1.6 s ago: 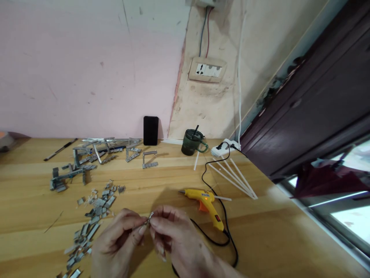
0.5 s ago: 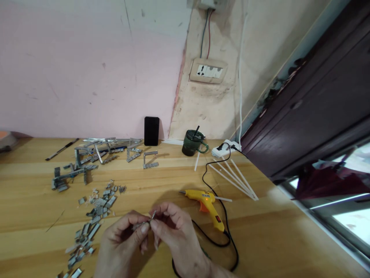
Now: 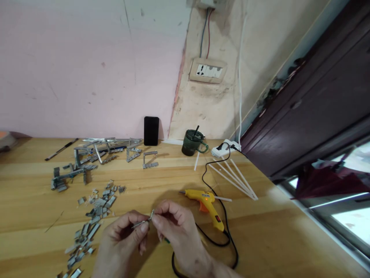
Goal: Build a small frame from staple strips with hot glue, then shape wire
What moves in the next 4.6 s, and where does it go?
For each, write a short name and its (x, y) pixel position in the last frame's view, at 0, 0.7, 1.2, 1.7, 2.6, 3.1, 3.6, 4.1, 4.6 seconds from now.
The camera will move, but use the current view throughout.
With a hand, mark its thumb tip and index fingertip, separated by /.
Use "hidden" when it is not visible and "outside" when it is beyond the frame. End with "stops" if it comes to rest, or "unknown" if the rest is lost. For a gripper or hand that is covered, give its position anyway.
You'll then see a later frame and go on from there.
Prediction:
small bent metal wire piece: (149, 220) (150, 223) (150, 224) (152, 229) (150, 226) stops
left hand: (152, 222)/(148, 225) (155, 223)/(152, 227) (151, 225)/(149, 226) (159, 230)/(156, 235) (152, 230)/(149, 225) (150, 227)/(148, 226) (154, 226)/(149, 226) (150, 224)/(147, 221) (149, 224)/(146, 227)
right hand: (152, 215)/(153, 222) (153, 217)/(153, 222) (153, 221)/(155, 222) (151, 226)/(157, 228) (153, 223)/(156, 228) (150, 226)/(151, 224) (152, 225)/(153, 226) (152, 225)/(154, 234) (151, 225)/(154, 233)

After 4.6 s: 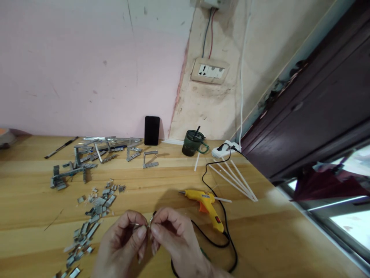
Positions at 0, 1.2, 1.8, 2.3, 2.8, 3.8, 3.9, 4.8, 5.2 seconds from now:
small bent metal wire piece: (149, 225) (154, 239) (155, 232) (158, 229) (157, 225) (151, 223) stops
left hand: (150, 224)/(147, 227) (154, 230)/(154, 231) (157, 231)/(151, 229) (153, 226)/(152, 213) (154, 228)/(154, 228) (156, 224)/(153, 226) (156, 226)/(154, 221) (148, 222)/(147, 222) (150, 221)/(148, 218)
right hand: (152, 225)/(154, 233) (152, 227)/(157, 230) (155, 241)/(156, 234) (162, 228)/(162, 225) (162, 224)/(162, 222) (156, 232)/(153, 232) (156, 233)/(153, 225) (154, 232)/(156, 235) (156, 231)/(158, 233)

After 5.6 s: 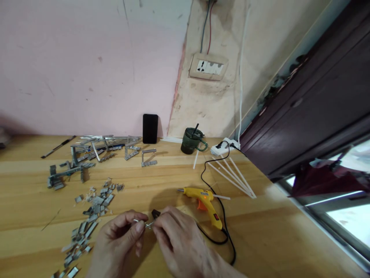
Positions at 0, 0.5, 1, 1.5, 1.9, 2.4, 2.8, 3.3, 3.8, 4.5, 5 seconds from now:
small bent metal wire piece: (147, 225) (147, 221) (147, 225) (145, 227) (148, 228) (147, 224) (146, 229) (146, 233) (146, 231) (146, 230) (149, 230)
right hand: (160, 227)/(155, 239) (154, 225)/(155, 230) (154, 235)/(156, 240) (146, 233)/(143, 252) (150, 229)/(151, 235) (153, 228)/(154, 233) (152, 234)/(149, 237) (146, 253)/(149, 241) (156, 221)/(145, 252) (139, 261)/(144, 252) (149, 235)/(153, 241)

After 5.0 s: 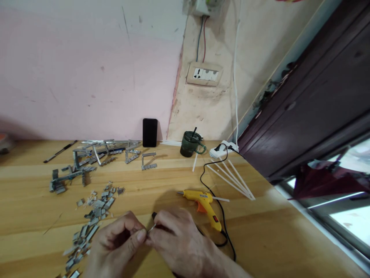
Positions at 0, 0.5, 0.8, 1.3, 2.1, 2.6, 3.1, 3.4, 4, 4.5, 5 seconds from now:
small bent metal wire piece: (150, 230) (151, 226) (147, 225) (144, 228) (148, 226) (147, 227) (146, 224) (145, 220) (147, 225) (147, 221) (150, 223)
left hand: (145, 230)/(143, 243) (147, 228)/(145, 241) (142, 226)/(142, 235) (140, 225)/(140, 234) (145, 226)/(141, 236) (143, 226)/(142, 235) (144, 221)/(141, 232) (143, 219)/(139, 231) (145, 224)/(143, 236) (149, 219)/(142, 233) (148, 222)/(144, 235)
right hand: (149, 235)/(154, 241) (157, 224)/(158, 232) (152, 240)/(151, 241) (136, 247)/(144, 236) (153, 224)/(155, 223) (147, 236)/(147, 227) (151, 231)/(144, 238) (153, 226)/(147, 228) (141, 243)/(147, 246) (152, 225)/(151, 228) (156, 214)/(153, 224)

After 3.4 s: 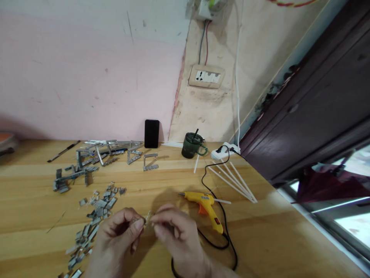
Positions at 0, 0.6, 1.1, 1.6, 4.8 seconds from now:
small bent metal wire piece: (147, 220) (149, 225) (149, 221) (152, 223) (158, 213)
left hand: (146, 219)/(142, 230) (147, 224)/(145, 236) (152, 219)/(144, 232) (150, 222)/(147, 235) (160, 212)/(156, 222)
right hand: (156, 226)/(149, 228) (143, 243)/(149, 246) (154, 226)/(153, 228) (158, 214)/(155, 224) (161, 215)/(160, 219)

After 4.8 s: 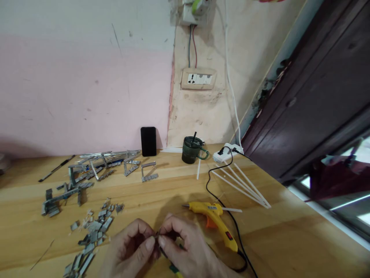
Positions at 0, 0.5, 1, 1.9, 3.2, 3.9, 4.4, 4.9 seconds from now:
small bent metal wire piece: (157, 236) (155, 236) (160, 245) (156, 242) (151, 257) (151, 256) (156, 254) (159, 250)
left hand: (157, 237)/(155, 249) (156, 237)/(155, 247) (153, 250)/(162, 245) (157, 244)/(154, 236) unknown
right hand: (160, 239)/(160, 245) (156, 232)/(158, 241) (159, 238)/(161, 246) (162, 244)/(157, 253) (159, 252)/(157, 263) (164, 249)/(159, 257) (162, 246)/(160, 260) (162, 246)/(163, 252)

